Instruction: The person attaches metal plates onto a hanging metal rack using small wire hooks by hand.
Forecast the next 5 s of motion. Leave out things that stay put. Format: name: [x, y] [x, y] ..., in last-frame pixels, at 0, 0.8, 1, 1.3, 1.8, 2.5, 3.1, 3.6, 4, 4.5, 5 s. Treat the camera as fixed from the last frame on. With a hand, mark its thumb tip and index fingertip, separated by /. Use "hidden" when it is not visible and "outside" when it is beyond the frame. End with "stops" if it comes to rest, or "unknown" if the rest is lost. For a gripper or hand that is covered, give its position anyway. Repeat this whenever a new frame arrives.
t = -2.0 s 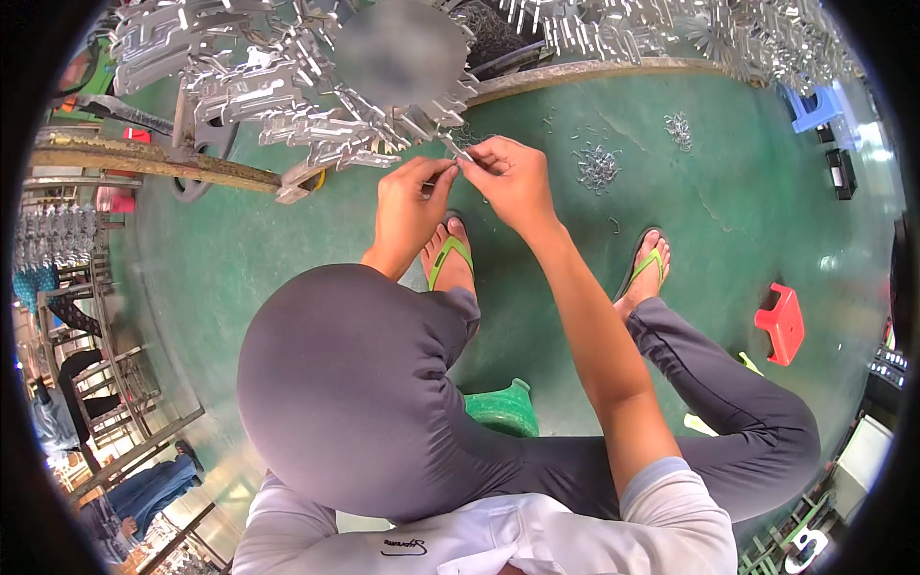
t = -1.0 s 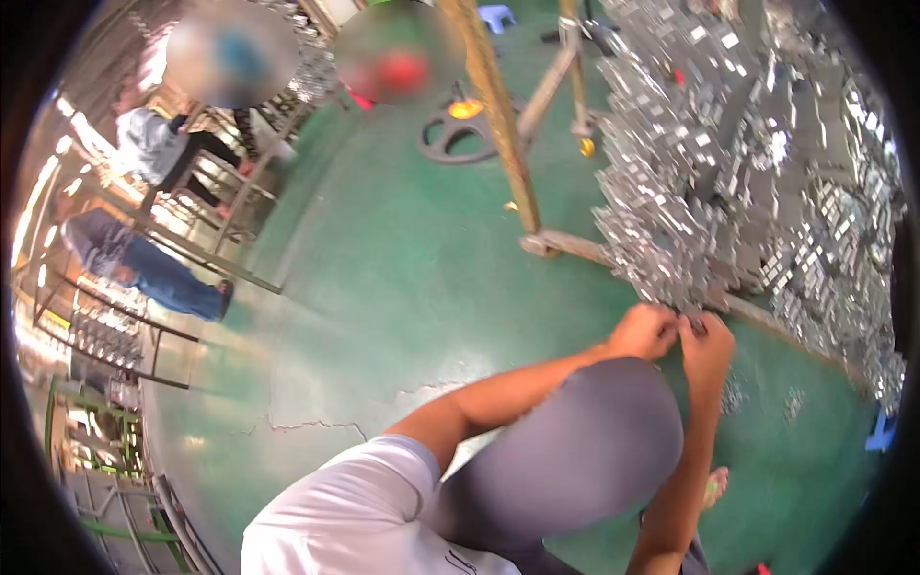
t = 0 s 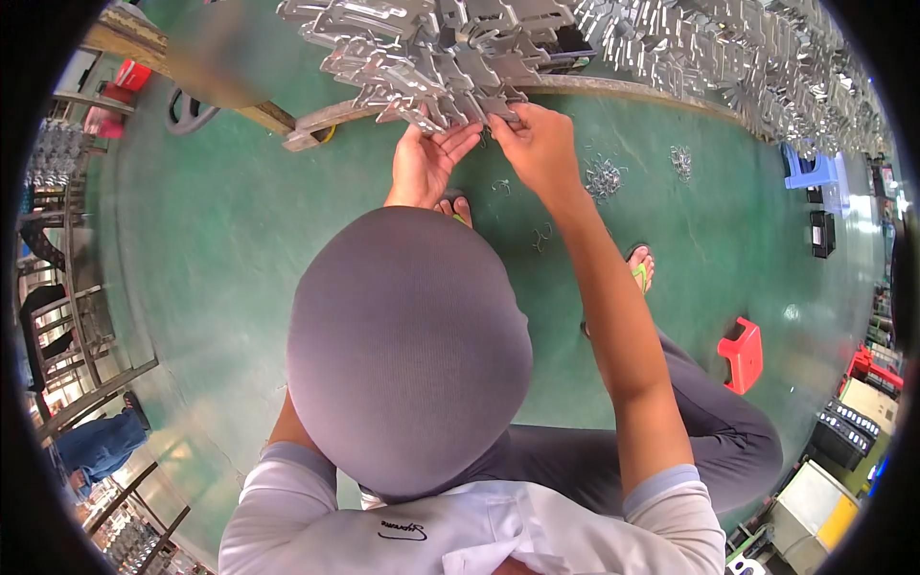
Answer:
hanging rack loaded with metal plates: [438, 50] [456, 25] outside stops
small notched metal plate: [502, 112] [500, 127] [504, 151] [502, 168] [501, 174] [507, 173] [575, 158] [545, 158] [522, 160] [523, 161] [521, 172]
small wire hook: hidden hidden hidden hidden hidden hidden [508, 188] [502, 180] [494, 169] [471, 137] hidden
left hand: [418, 108]/[455, 110] [423, 118]/[451, 116] [439, 144]/[458, 139] [481, 178]/[490, 183] [473, 169]/[477, 169] [477, 93]/[478, 81] [501, 210]/[496, 205] [506, 185]/[505, 177] [501, 185]/[494, 178] [452, 147]/[458, 130] unknown
right hand: [494, 121]/[499, 115] [497, 136]/[507, 140] [499, 158]/[510, 161] [498, 181]/[509, 176] [504, 184]/[516, 178] [515, 191]/[524, 183] [575, 174]/[583, 170] [541, 168]/[560, 163] [520, 171]/[542, 171] [525, 179]/[544, 173] [519, 194]/[538, 187]

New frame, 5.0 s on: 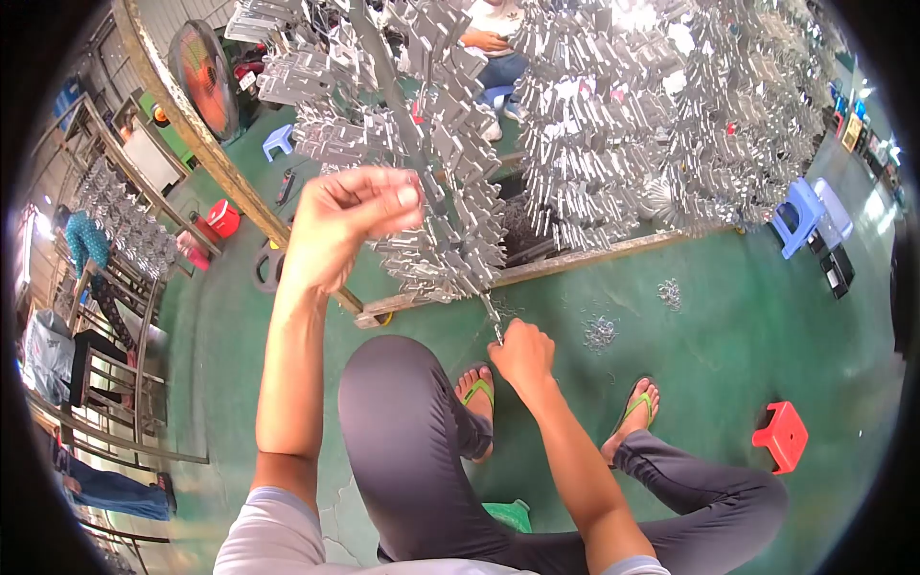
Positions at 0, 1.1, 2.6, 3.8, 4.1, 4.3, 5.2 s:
small notched metal plate: [499, 332] hidden hidden hidden hidden hidden [487, 299]
small notched metal plate: hidden [444, 149] [461, 128] [418, 57] [419, 54] [423, 57] hidden
small wire hook: [423, 198] [430, 118] [440, 106] [431, 100] [428, 92] [435, 96] hidden
left hand: [403, 194]/[409, 183] [415, 111]/[423, 107] [433, 104]/[422, 107] [425, 106]/[425, 96] [422, 98]/[419, 87] [426, 101]/[422, 90] [438, 100]/[439, 97]
right hand: [499, 346]/[513, 341] [458, 168]/[463, 157] [486, 155]/[491, 136] [440, 38]/[476, 65] [446, 33]/[477, 67] [451, 34]/[488, 70] [499, 306]/[505, 294]

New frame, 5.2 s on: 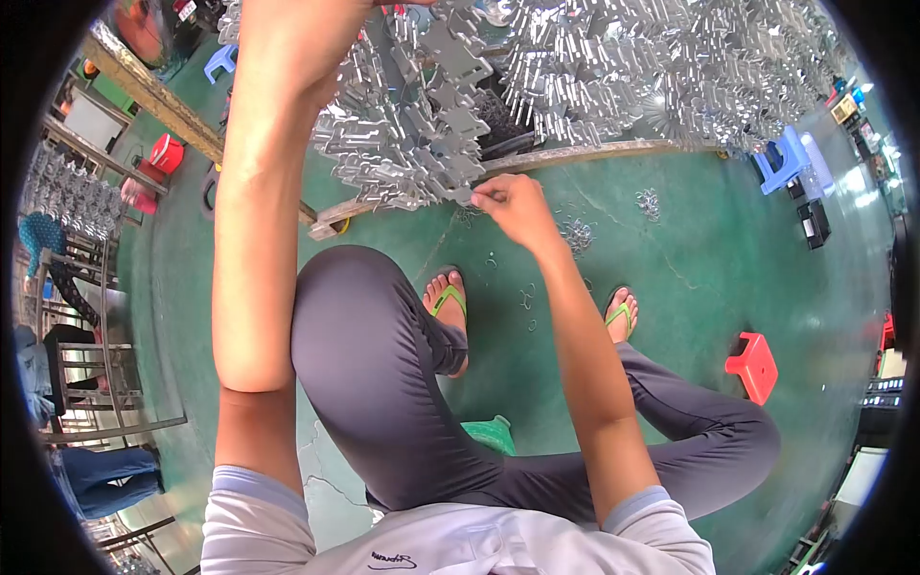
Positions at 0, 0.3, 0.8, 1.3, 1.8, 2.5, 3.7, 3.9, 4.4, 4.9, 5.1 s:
hanging rack loaded with metal plates: [402, 93] [402, 93] [402, 93] [402, 93] [402, 93] [402, 93] [402, 93] [402, 93] [402, 93] [400, 155] [403, 160]
small notched metal plate: [461, 196] [457, 188] [479, 180] [482, 192] [475, 208] [449, 190] [463, 210] [461, 204] [462, 195] [460, 190] [455, 192]
small wire hook: hidden hidden [505, 274] [486, 231] [478, 204] hidden hidden hidden hidden hidden hidden
left hand: outside [380, 72]/[378, 51] [506, 270]/[499, 270] [486, 233]/[485, 232] [473, 208]/[469, 199] [456, 199]/[450, 190] [450, 221]/[446, 206] [459, 221]/[458, 215] [460, 214]/[456, 212] [417, 203]/[432, 198] [408, 203]/[432, 199]
right hand: [476, 204]/[482, 190] [470, 194]/[472, 188] [490, 193]/[492, 184] [488, 203]/[493, 194] [481, 223]/[489, 217] [530, 315]/[536, 317] [468, 219]/[471, 215] [466, 216]/[469, 211] [459, 200]/[469, 199] [453, 195]/[462, 194] [449, 198]/[453, 193]

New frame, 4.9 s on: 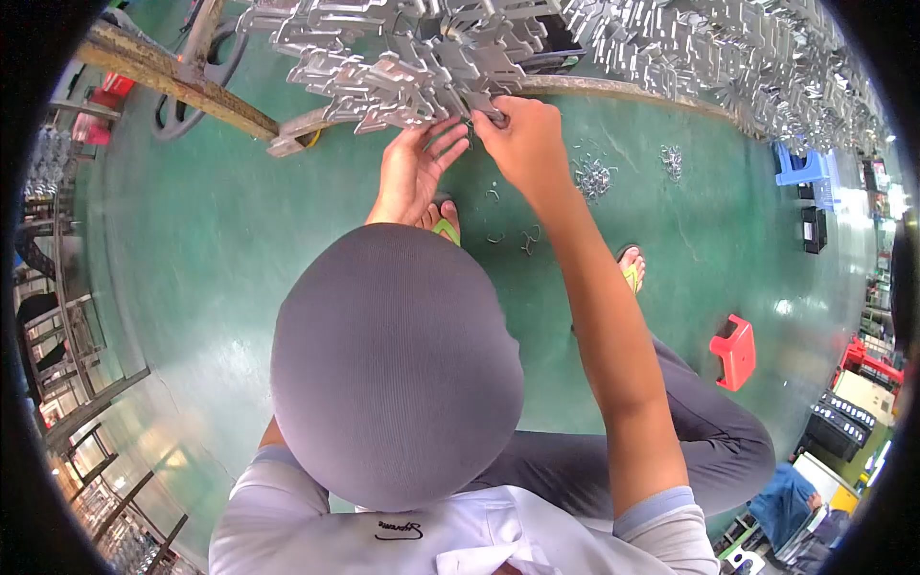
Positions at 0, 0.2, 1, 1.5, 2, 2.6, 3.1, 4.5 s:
hanging rack loaded with metal plates: [417, 50] [420, 59] [411, 67] [416, 33] outside outside outside outside
small notched metal plate: [489, 111] [480, 112] [474, 123] [477, 120] [468, 123] hidden hidden hidden
left hand: [421, 119]/[442, 114] [408, 118]/[441, 115] [403, 123]/[431, 124] [408, 121]/[438, 125] [408, 125]/[431, 124] [417, 121]/[440, 116] [415, 124]/[429, 120] [422, 115]/[441, 121]
right hand: [479, 117]/[491, 117] [472, 119]/[476, 112] [464, 132]/[472, 131] [469, 129]/[481, 132] [477, 135]/[486, 124] [530, 67]/outside outside [597, 49]/[610, 44]

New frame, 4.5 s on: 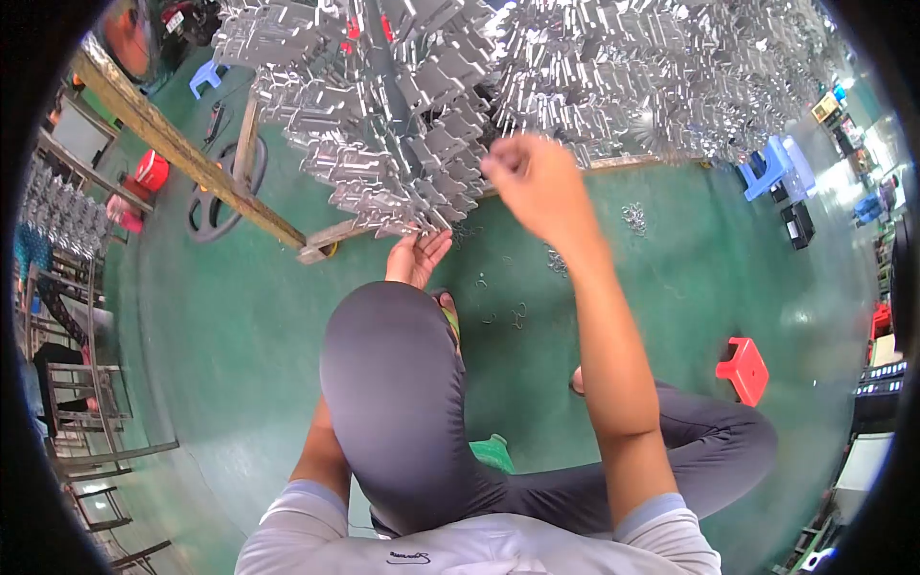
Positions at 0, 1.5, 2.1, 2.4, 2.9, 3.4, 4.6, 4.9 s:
hanging rack loaded with metal plates: [391, 101] [391, 126] [399, 151] [396, 162] [388, 121] [401, 130] [364, 156] [364, 156]
small notched metal plate: hidden hidden hidden hidden hidden [438, 225] [375, 271] [379, 270]
left hand: [411, 224]/[426, 227] [409, 228]/[427, 227] [413, 234]/[429, 232] [411, 238]/[426, 232] [411, 235]/[422, 233] [426, 219]/[442, 214] [353, 279]/[358, 267] [362, 265]/[352, 239]
right hand: [486, 162]/[498, 154] [465, 222]/[470, 215] [455, 232]/[466, 232] [453, 235]/[465, 232] [456, 233]/[467, 229] [438, 234]/[444, 219] [386, 273]/[380, 261] [392, 276]/[386, 262]

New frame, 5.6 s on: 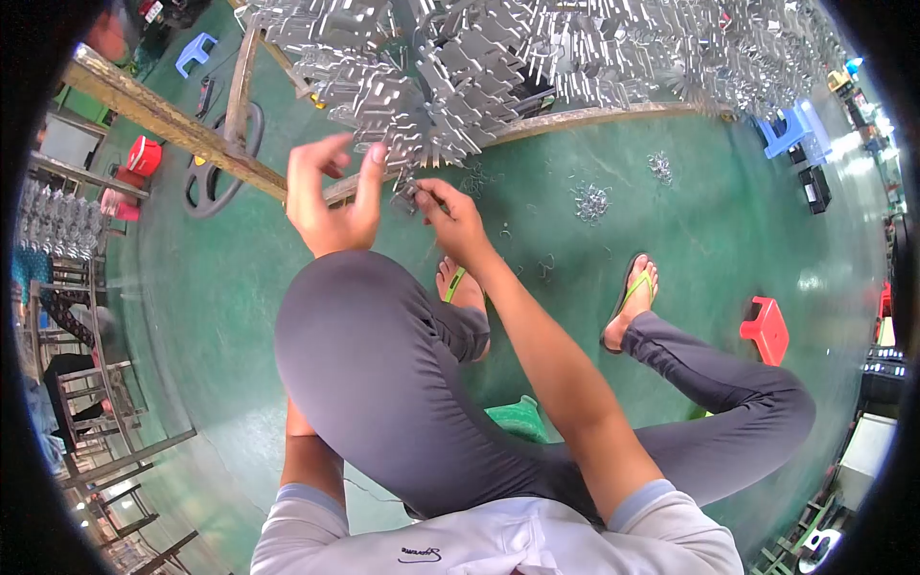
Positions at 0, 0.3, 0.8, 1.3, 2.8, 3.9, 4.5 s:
small notched metal plate: [407, 198] [418, 178] [424, 177] [424, 156] [426, 191] [422, 190] [429, 186]
left hand: [383, 148]/[355, 140] [410, 169]/[404, 166] [425, 165]/[409, 154] [440, 147]/[418, 143] [421, 183]/[417, 179] stops
right hand: [416, 198]/[412, 190] [419, 201]/[428, 191] [427, 192]/[435, 179] [490, 237]/[493, 236] [446, 203]/[449, 193] stops

